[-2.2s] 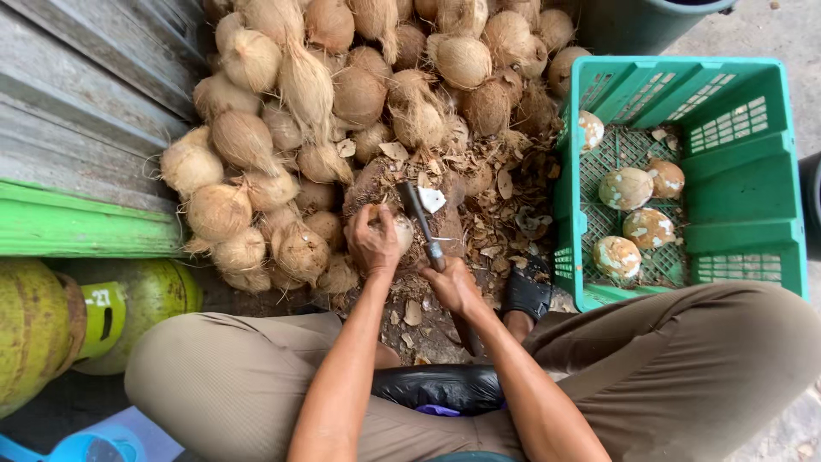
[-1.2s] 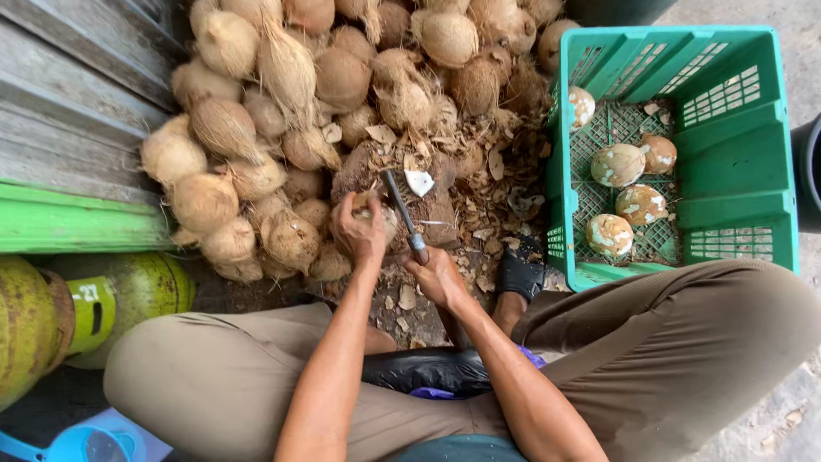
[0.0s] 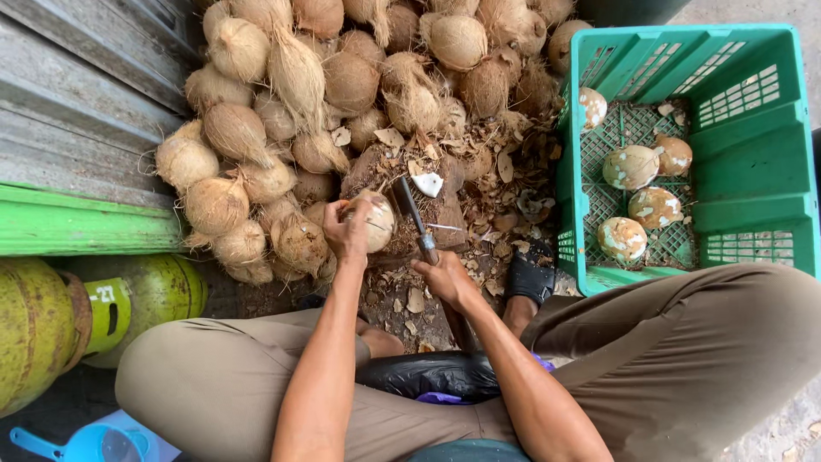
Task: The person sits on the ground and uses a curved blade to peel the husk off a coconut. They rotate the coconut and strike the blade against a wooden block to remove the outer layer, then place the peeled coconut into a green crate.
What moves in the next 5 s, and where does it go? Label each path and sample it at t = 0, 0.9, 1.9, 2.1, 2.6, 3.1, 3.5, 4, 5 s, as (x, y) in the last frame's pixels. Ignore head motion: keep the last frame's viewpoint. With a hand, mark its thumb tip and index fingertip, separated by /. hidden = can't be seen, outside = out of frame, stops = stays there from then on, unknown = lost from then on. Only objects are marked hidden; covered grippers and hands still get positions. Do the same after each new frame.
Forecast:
left hand: (364, 197)/(352, 207) (374, 196)/(338, 191) (380, 201)/(361, 191) (383, 198)/(364, 189) (366, 196)/(337, 193) (372, 204)/(356, 198) (371, 205)/(357, 198) (371, 199)/(359, 194) (375, 194)/(364, 197)

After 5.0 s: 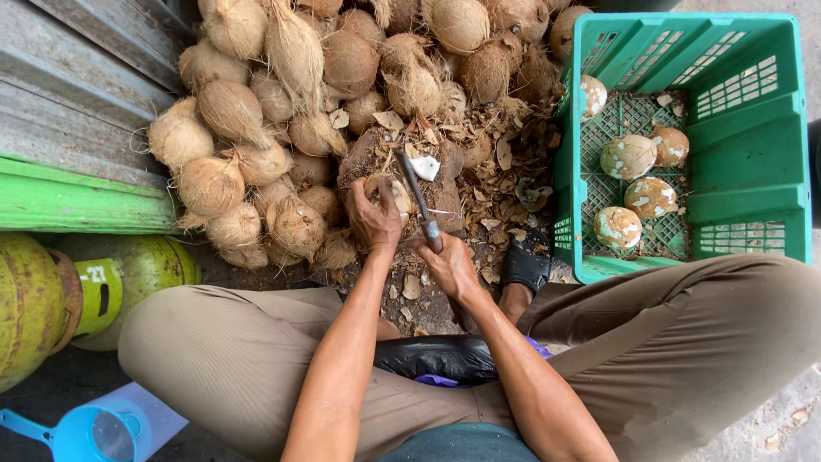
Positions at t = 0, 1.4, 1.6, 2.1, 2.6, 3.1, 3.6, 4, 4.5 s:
partly shelled coconut: (386, 200) (383, 191) (384, 194) (375, 207) (384, 197) (382, 200) (373, 208) (382, 204) (371, 210)
left hand: (383, 177)/(371, 180) (388, 179)/(377, 180) (387, 183)/(370, 185) (373, 187)/(358, 184) (376, 176)/(364, 181) (377, 178)/(366, 183) (374, 183)/(360, 182) (381, 185)/(369, 186) (362, 185)/(348, 188)
right hand: (416, 240)/(427, 255) (418, 246)/(420, 248) (423, 249)/(428, 255) (421, 240)/(437, 254) (423, 243)/(428, 253) (421, 246)/(420, 255) (426, 251)/(435, 260) (419, 238)/(430, 252) (433, 247)/(439, 254)

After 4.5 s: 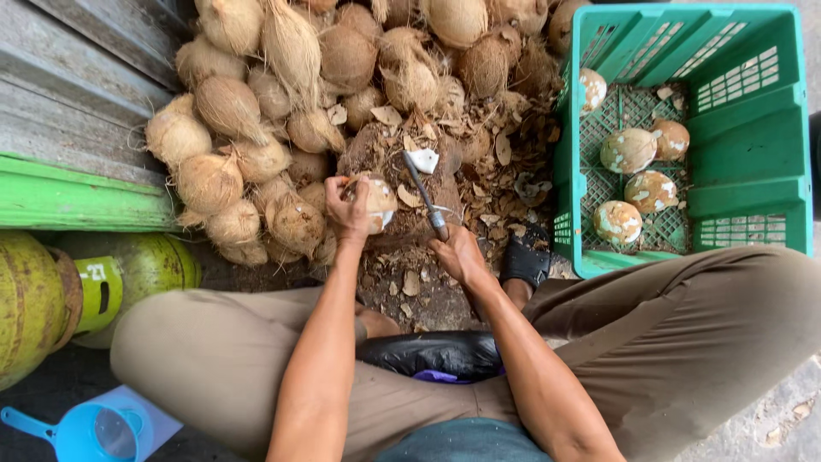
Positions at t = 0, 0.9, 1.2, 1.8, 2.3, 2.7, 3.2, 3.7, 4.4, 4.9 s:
machete with wooden handle: (436, 218) (417, 227) (430, 205) (423, 221) (425, 217) (413, 223) (416, 230) (415, 222) (442, 198) (418, 218)
right hand: (433, 239)/(439, 246) (419, 237)/(427, 251) (420, 228)/(426, 238) (409, 238)/(423, 252) (412, 232)/(416, 245) (404, 238)/(410, 250) (407, 234)/(414, 242) (407, 237)/(417, 249) (427, 220)/(431, 232) (409, 242)/(411, 248)

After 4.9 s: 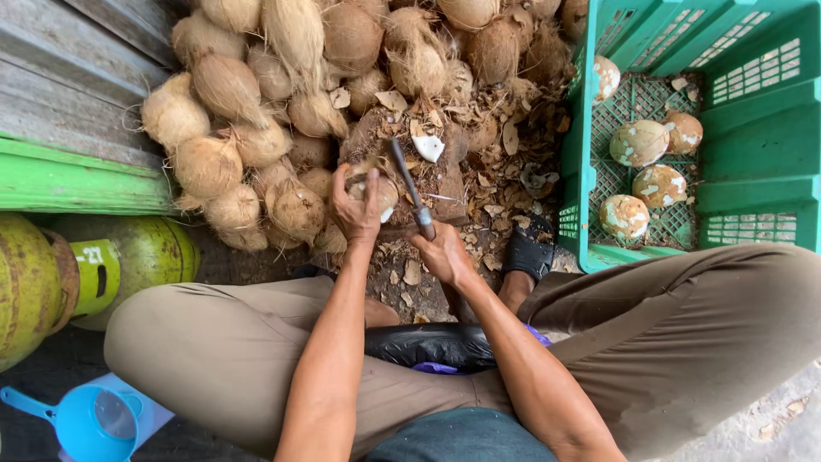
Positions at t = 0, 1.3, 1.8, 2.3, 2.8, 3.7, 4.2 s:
left hand: (373, 175)/(353, 171) (366, 179)/(333, 169) (358, 178)/(325, 179) (354, 167)/(319, 172) (380, 182)/(360, 173) (372, 157)/(371, 161) (372, 158)/(378, 167)
right hand: (413, 240)/(414, 246) (412, 235)/(426, 246) (416, 232)/(430, 242) (409, 239)/(425, 251) (421, 229)/(433, 242) (420, 230)/(421, 241) (421, 228)/(426, 238)

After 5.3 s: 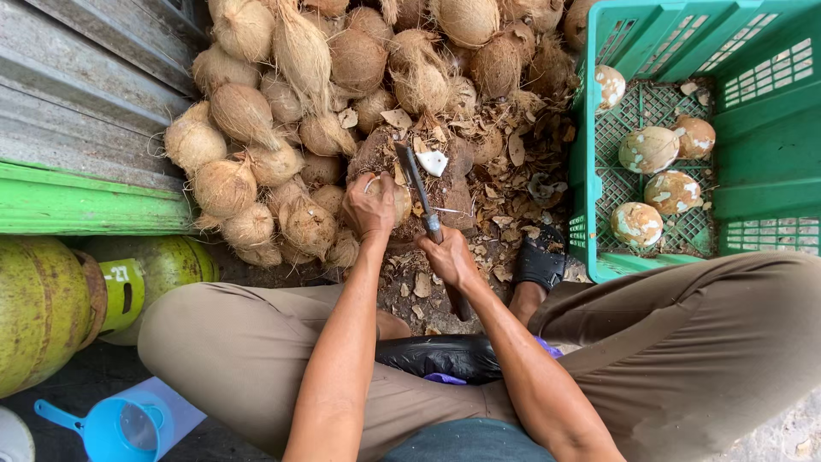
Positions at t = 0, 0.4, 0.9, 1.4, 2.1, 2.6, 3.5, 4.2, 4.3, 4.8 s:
partly shelled coconut: (387, 201) (384, 204) (386, 201) (384, 201) (376, 198) (375, 197) (374, 203) (376, 201) (376, 200) (372, 194)
left hand: (383, 175)/(381, 185) (385, 172)/(374, 176) (383, 173)/(373, 175) (372, 177)/(374, 183) (364, 181)/(362, 182) (362, 183)/(362, 190) (363, 183)/(364, 187) (370, 177)/(368, 186) (370, 168)/(363, 185) (365, 169)/(360, 184)

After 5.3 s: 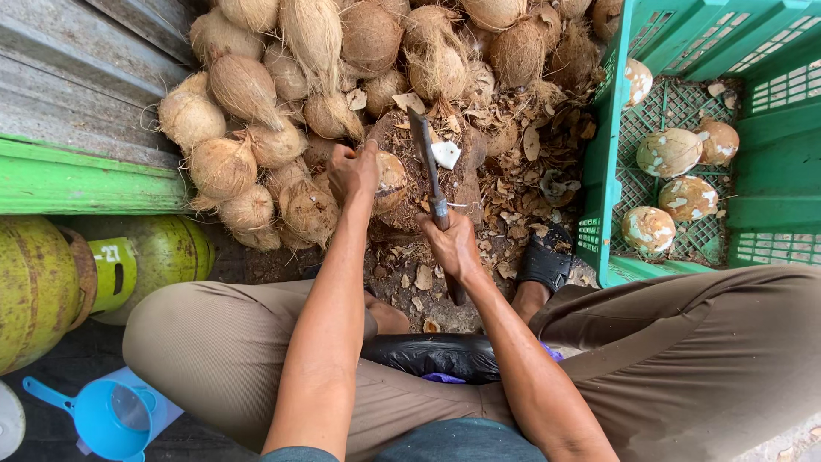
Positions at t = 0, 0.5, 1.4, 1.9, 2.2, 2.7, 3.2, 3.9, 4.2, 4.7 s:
partly shelled coconut: (381, 178) (379, 177) (384, 175) (383, 170) (381, 177) (376, 172) (343, 176) (351, 191) (329, 178) (340, 178)
machete with wooden handle: (439, 205) (431, 213) (438, 209) (436, 206) (443, 201) (462, 206) (449, 221) (447, 216) (441, 206) (415, 181)
left hand: (372, 149)/(359, 159) (383, 152)/(374, 146) (383, 150)/(372, 142) (387, 152)/(373, 137) (385, 154)/(374, 141) (386, 157)/(370, 144) (339, 150)/(327, 157) (333, 164)/(333, 175) (292, 162)/(295, 161) (306, 158)/(306, 154)
right hand: (424, 220)/(438, 237) (417, 226)/(429, 244) (420, 223)/(437, 240) (423, 225)/(432, 241) (427, 215)/(444, 233) (446, 220)/(455, 237) (437, 234)/(448, 249) (432, 232)/(449, 248) (447, 227)/(455, 220) (418, 184)/(417, 171)

